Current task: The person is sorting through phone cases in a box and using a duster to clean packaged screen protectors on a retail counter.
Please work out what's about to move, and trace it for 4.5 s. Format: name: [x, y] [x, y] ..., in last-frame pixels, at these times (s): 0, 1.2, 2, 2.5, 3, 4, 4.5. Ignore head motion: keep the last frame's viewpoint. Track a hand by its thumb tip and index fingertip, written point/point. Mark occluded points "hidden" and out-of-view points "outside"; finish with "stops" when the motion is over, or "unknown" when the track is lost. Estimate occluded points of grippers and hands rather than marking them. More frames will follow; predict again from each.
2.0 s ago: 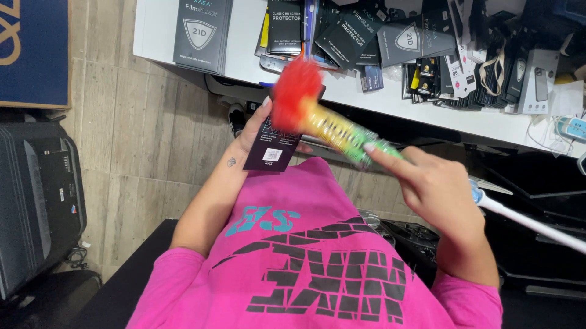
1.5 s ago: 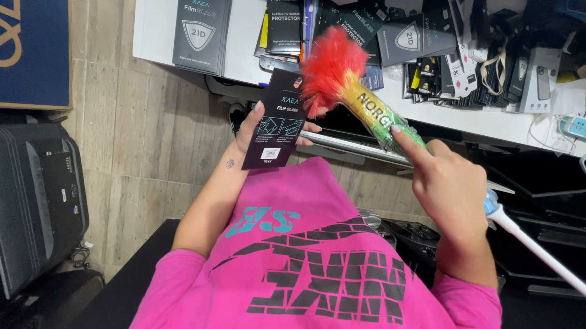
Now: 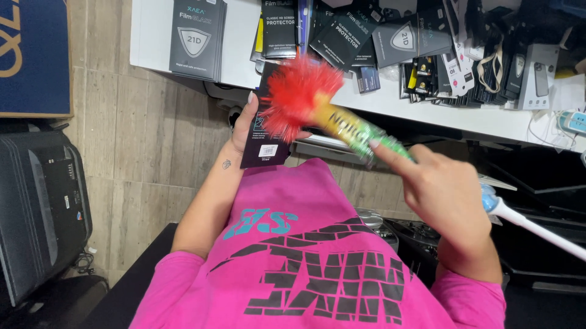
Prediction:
rainbow duster with red tip and white handle: [359, 134] [353, 150] [370, 133] [372, 166] [387, 136] [382, 185] [383, 177]
black 21D screen protector package: [273, 119] [274, 107] [277, 129] [284, 148] [295, 144] [338, 90] outside
left hand: [254, 94]/[306, 97] [249, 78]/[298, 80] [256, 91]/[309, 101] [281, 121]/[288, 109] [283, 114]/[294, 102] [331, 72]/[343, 65] outside
right hand: [412, 173]/[376, 143] [411, 186]/[369, 160] [422, 181]/[384, 151] [439, 201]/[397, 170] [434, 181]/[399, 149] [428, 217]/[398, 191] [410, 211]/[395, 185]

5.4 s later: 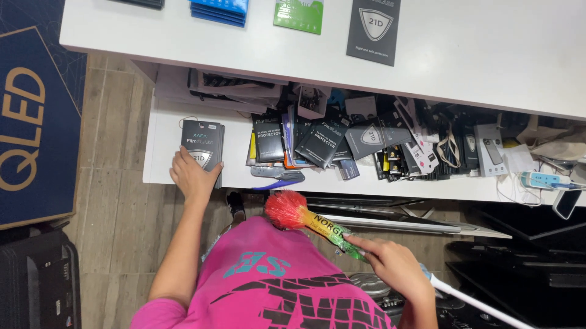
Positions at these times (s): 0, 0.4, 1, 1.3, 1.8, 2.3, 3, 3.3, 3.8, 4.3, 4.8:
rainbow duster with red tip and white handle: [335, 233] [328, 236] [334, 241] [345, 233] [343, 239] [365, 239] [361, 279] [371, 267] [372, 265] [376, 251] [378, 254]
black 21D screen protector package: [201, 149] [202, 150] [213, 152] [247, 162] [286, 185] [295, 211] [301, 213] [302, 214] [311, 234] [314, 240] [303, 213]
left hand: [221, 162]/[179, 146] [220, 164]/[180, 142] [208, 152]/[203, 157] [235, 164]/[236, 153] [268, 200]/[271, 182] [285, 217]/[288, 198] [287, 229]/[291, 207] [286, 231]/[289, 206] [298, 243]/[304, 231] [304, 247]/[309, 230] [289, 224]/[296, 204]
right hand: [366, 255]/[346, 237] [359, 255]/[339, 239] [368, 265]/[347, 244] [383, 264]/[359, 239] [389, 271]/[364, 247] [405, 279]/[377, 253] [421, 313]/[380, 285] [432, 303]/[395, 272] [437, 301]/[397, 266] [442, 293]/[398, 257] [434, 293]/[396, 264]

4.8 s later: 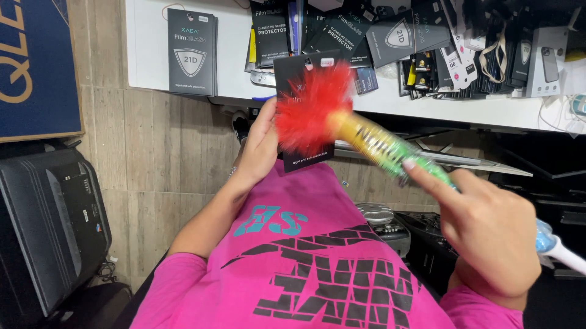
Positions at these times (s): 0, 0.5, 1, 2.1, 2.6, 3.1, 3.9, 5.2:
rainbow duster with red tip and white handle: [391, 155] [365, 192] [386, 161] [369, 175] [355, 188] [384, 121] [365, 166] [377, 202]
black 21D screen protector package: [307, 111] [294, 94] [286, 64] [316, 108] [272, 102] [285, 118] [288, 108] hidden
left hand: [286, 113]/[296, 92] [269, 92]/[278, 77] [261, 84]/[266, 80] [284, 103]/[299, 92] [258, 91]/[296, 88] [261, 100]/[323, 109] [265, 93]/[315, 96] unknown
right hand: [451, 197]/[411, 164] [429, 221]/[387, 190] [437, 211]/[402, 176] [445, 203]/[398, 171] [415, 209]/[376, 188] [431, 178]/[395, 146] [431, 202]/[389, 170] [409, 231]/[391, 208]

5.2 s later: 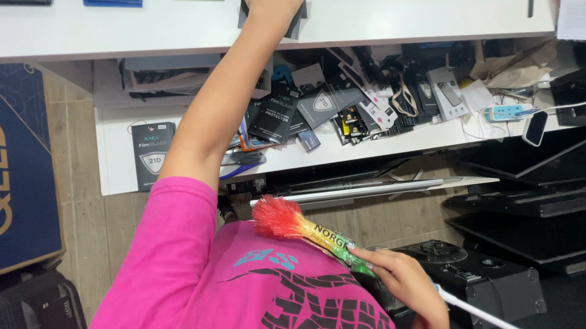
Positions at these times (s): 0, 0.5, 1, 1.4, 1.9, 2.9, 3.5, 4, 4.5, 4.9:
rainbow duster with red tip and white handle: [339, 247] [338, 246] [322, 237] [281, 211] [238, 190] [203, 135] [236, 162] [275, 215] [328, 179] [306, 190]
black 21D screen protector package: [154, 156] [154, 156] [154, 156] [154, 156] [145, 149] [145, 142] [175, 156] [221, 162] [247, 190] [260, 199]
right hand: [375, 266]/[352, 249] [370, 267]/[348, 248] [350, 250]/[330, 236] [312, 220]/[291, 210] [262, 200]/[249, 189] [232, 169]/[208, 155] [270, 192]/[245, 179] [319, 225]/[291, 219] [366, 210]/[342, 192] [347, 210]/[322, 199]

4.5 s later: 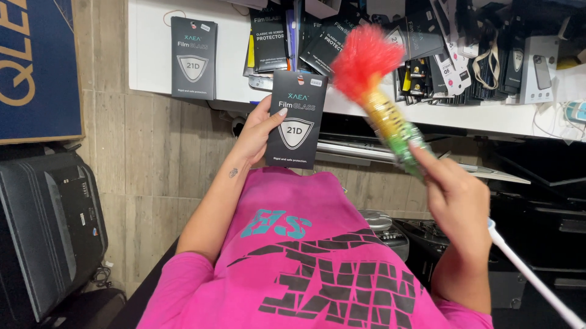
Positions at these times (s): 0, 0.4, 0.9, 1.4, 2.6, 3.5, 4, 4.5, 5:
rainbow duster with red tip and white handle: [396, 131] [366, 137] [364, 151] [358, 155] [370, 173] [374, 151] [395, 161] [391, 137] [380, 144]
black 21D screen protector package: [296, 120] [305, 134] [307, 116] [321, 118] [303, 105] [315, 121] [311, 118] [304, 110] [305, 108]
left hand: [286, 111]/[289, 94] [301, 130]/[307, 113] [287, 101]/[299, 89] [303, 96]/[308, 94] [286, 96]/[292, 85] [311, 107]/[313, 96] [308, 100]/[317, 92] [314, 107]/[342, 102] [311, 101]/[341, 105]
right hand: [429, 177]/[410, 149] [408, 170]/[381, 151] [406, 173]/[381, 156] [401, 177]/[374, 160] [420, 196]/[389, 174] [429, 177]/[396, 149] [435, 188]/[412, 167] [419, 172]/[397, 153] [417, 175]/[393, 158]

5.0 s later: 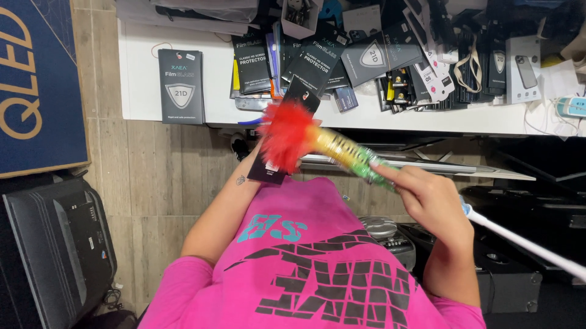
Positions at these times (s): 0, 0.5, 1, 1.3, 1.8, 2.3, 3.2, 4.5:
rainbow duster with red tip and white handle: [359, 161] [360, 169] [365, 181] [359, 175] [338, 180] [343, 175] [333, 185] [299, 186]
black 21D screen protector package: [284, 131] [297, 131] [316, 121] [344, 74] outside outside outside outside
left hand: [289, 124]/[319, 126] [295, 112]/[307, 117] [308, 114]/[304, 111] [330, 59]/[330, 64] outside outside outside [208, 96]/[166, 85]
right hand: [397, 189]/[372, 175] [394, 192]/[370, 177] [386, 196]/[373, 178] [375, 192]/[365, 174] [354, 195]/[344, 179] [359, 192]/[350, 175] [349, 199]/[339, 183] [317, 196]/[305, 183]

